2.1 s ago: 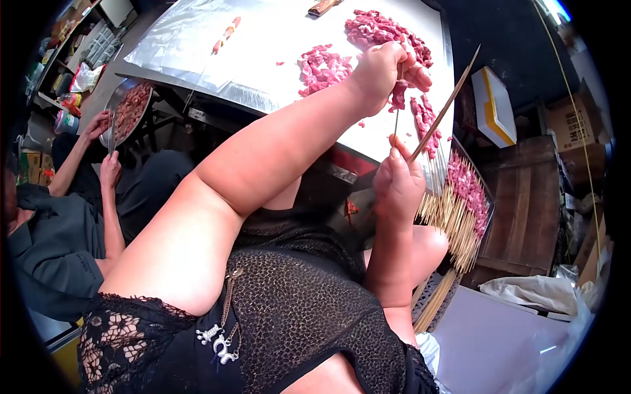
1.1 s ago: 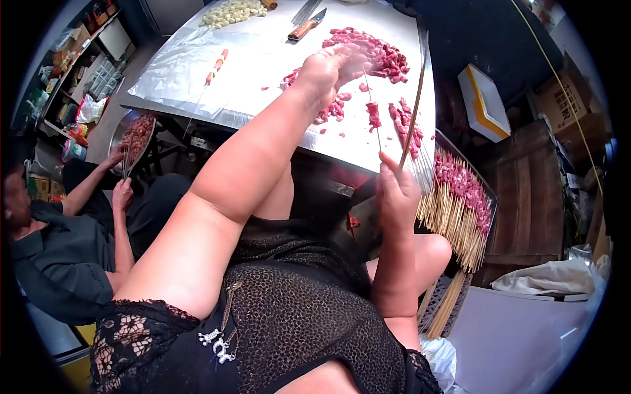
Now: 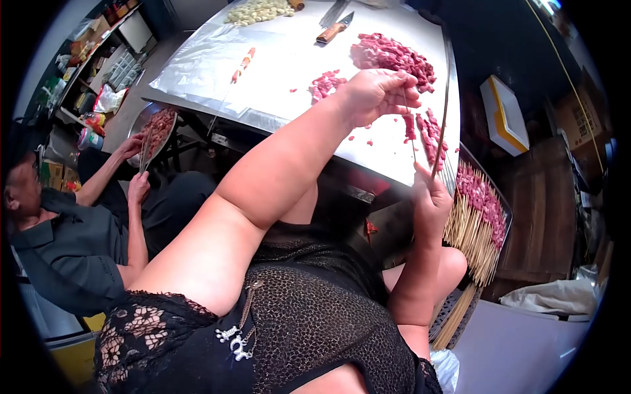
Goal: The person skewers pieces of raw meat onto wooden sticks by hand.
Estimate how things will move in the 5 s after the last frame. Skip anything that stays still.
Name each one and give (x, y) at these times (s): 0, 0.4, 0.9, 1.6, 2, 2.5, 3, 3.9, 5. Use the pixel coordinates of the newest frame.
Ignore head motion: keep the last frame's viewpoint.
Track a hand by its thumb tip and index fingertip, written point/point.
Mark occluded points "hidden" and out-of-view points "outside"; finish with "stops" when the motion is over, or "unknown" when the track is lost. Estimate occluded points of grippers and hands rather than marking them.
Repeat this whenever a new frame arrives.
bunch of bare skewers: (443, 123) (465, 118) (468, 124) (436, 119) (437, 117) (436, 121) (448, 122) (459, 131) (463, 141)
skewer threaded with meat: (410, 126) (422, 118) (426, 120) (402, 123) (405, 122) (405, 126) (412, 123) (424, 126) (431, 125)
left hand: (403, 73)/(414, 84) (409, 78)/(416, 86) (376, 100)/(372, 96) (395, 71)/(400, 78) (395, 72)/(403, 78) (399, 78)/(409, 84) (413, 95)/(422, 103) (404, 56)/(409, 71) (393, 99)/(389, 96)
right hand: (418, 178)/(417, 165) (423, 168)/(421, 156) (428, 173)/(425, 161) (414, 179)/(411, 167) (415, 179)/(413, 168) (416, 175)/(414, 164) (415, 164)/(411, 153) (424, 177)/(423, 165) (428, 180)/(429, 167)

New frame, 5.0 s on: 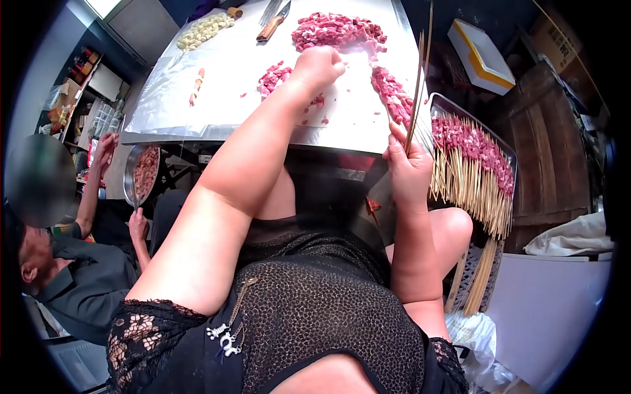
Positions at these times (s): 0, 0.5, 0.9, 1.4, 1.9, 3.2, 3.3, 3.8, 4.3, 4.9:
bunch of bare skewers: (418, 89) (391, 85) (387, 83) (386, 80) (393, 83) (426, 74) (409, 99) (379, 66) (398, 105) (393, 88)
skewer threaded with meat: (381, 83) (359, 95) (355, 96) (356, 96) (353, 95) (402, 80) (392, 98) hidden hidden hidden
skewer threaded with meat: hidden hidden hidden hidden hidden hidden hidden hidden (383, 96) (365, 101)
left hand: (338, 70)/(334, 69) (324, 46)/(336, 41) (314, 38)/(326, 37) (318, 42)/(329, 43) (322, 42)/(339, 41) (282, 9)/(300, 16) (278, 14)/(282, 17) (317, 65)/(316, 66) (318, 83)/(326, 82) (325, 54)/(337, 58)
right hand: (392, 140)/(390, 127) (379, 148)/(376, 138) (378, 149)/(375, 139) (383, 147)/(381, 137) (370, 145)/(364, 136) (431, 147)/(428, 136) (432, 147)/(431, 138) (373, 124)/(357, 122) (395, 138)/(384, 145) (384, 146)/(380, 139)

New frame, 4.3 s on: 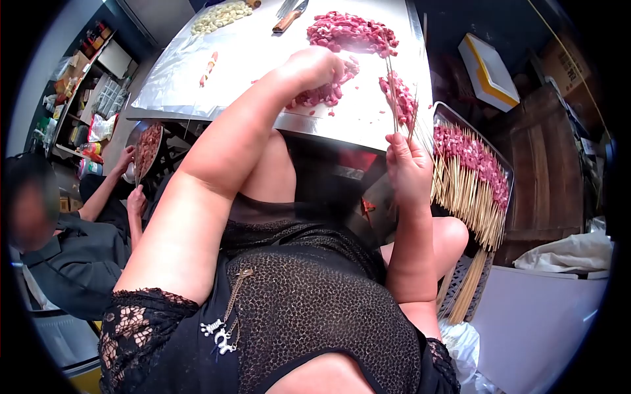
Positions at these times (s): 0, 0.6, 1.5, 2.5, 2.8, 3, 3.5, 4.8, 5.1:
bunch of bare skewers: (404, 103) (401, 88) (400, 90) (394, 84) (394, 82) (394, 83) (392, 80) (394, 81) (397, 78)
skewer threaded with meat: (391, 94) (373, 98) (371, 98) (367, 94) stops
left hand: (329, 77)/(337, 77) (339, 50)/(350, 55) (352, 54)/(367, 59) (354, 53)/(363, 57) (352, 55)/(364, 61) (359, 60)/(370, 67) (360, 61)/(365, 59) (350, 53)/(360, 56) (354, 56)/(366, 59)
right hand: (399, 134)/(387, 140) (387, 142)/(383, 135) (382, 142)/(379, 133) (379, 137)/(377, 128) stops

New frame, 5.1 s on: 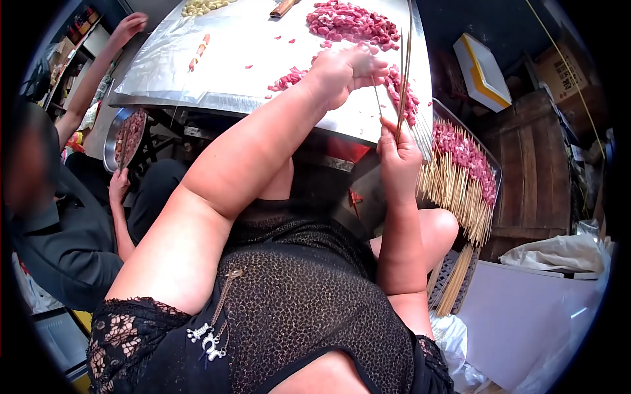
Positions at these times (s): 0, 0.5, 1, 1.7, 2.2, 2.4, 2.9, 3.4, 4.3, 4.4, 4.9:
bunch of bare skewers: (405, 74) (420, 69) (420, 75) (402, 82) (383, 74) (383, 74) (383, 73) (394, 72) (392, 76) stops
skewer threaded with meat: (376, 87) (383, 80) (382, 74) (369, 81) (355, 85) (354, 85) (355, 84) (365, 79) (365, 87) stops
left hand: (363, 47)/(374, 52) (386, 68)/(394, 76) (369, 47)/(371, 53) (322, 32)/(326, 34) (338, 35)/(346, 42) (321, 26)/(330, 30) (328, 24)/(336, 31) (356, 39)/(365, 52) (338, 32)/(350, 38) (335, 30)/(349, 37) (343, 30)/(355, 39)
right hand: (384, 130)/(382, 119) (386, 118)/(381, 107) (391, 128)/(386, 117) (383, 134)/(377, 124) (377, 137)/(374, 128) (376, 137)/(372, 128) (376, 136)/(373, 126) (376, 130)/(374, 120) (385, 141)/(382, 132) (387, 141)/(384, 132) (381, 140)/(377, 131)

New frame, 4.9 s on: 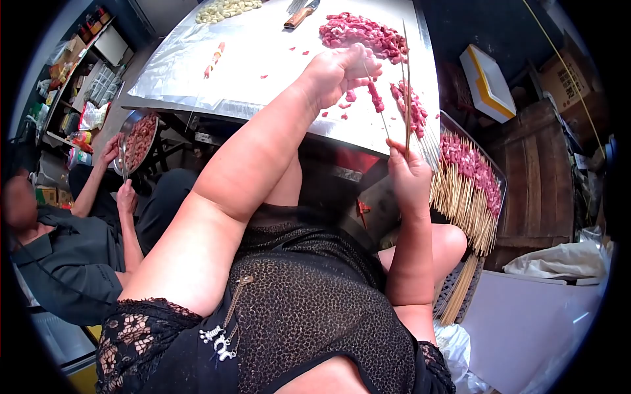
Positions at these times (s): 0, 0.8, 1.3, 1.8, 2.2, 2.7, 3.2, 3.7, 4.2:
bunch of bare skewers: (407, 91) (397, 89) (388, 86) (436, 85) (440, 93) (399, 95) (402, 88) (404, 85) (398, 78)
skewer threaded with meat: (377, 98) (369, 98) (354, 93) (399, 89) (405, 87) (369, 101) (371, 98) (372, 90) (367, 87)
left hand: (358, 44)/(369, 54) (350, 49)/(363, 52) (340, 44)/(357, 47) (366, 53)/(375, 53) (349, 83)/(353, 82) (344, 46)/(357, 49) (343, 45)/(359, 48) (356, 48)/(370, 53) (359, 53)/(370, 58)
right hand: (392, 152)/(388, 143) (386, 149)/(383, 140) (370, 144)/(362, 134) (408, 136)/(402, 125) (414, 140)/(409, 130) (389, 152)/(384, 146) (390, 148)/(386, 140) (387, 143)/(383, 134) (379, 136)/(373, 126)

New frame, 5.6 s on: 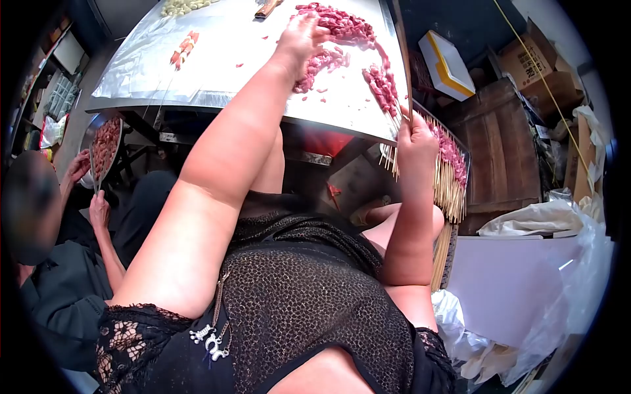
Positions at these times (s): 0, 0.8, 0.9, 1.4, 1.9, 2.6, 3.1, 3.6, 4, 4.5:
bunch of bare skewers: (406, 61) (387, 103) (376, 92) (379, 75) (380, 78) (377, 70) (380, 74) (384, 76) (394, 76) (383, 76)
skewer threaded with meat: hidden hidden (369, 94) (358, 83) (359, 87) (357, 84) (361, 85) (367, 83) (371, 84) (362, 94)
left hand: (314, 14)/(316, 20) (339, 51)/(338, 48) (337, 31)/(334, 32) (341, 40)/(351, 44) (345, 43)/(352, 46) (347, 42)/(354, 45) (344, 43)/(356, 47) (364, 65)/(373, 70) (304, 27)/(314, 19) (312, 37)/(310, 38)
right hand: (404, 122)/(403, 113) (386, 132)/(377, 134) (378, 126)/(369, 130) (372, 127)/(369, 120) (372, 132)/(370, 125) (370, 125)/(368, 119) (374, 128)/(371, 123) (373, 122)/(369, 115) (378, 122)/(375, 116) (371, 128)/(367, 120)

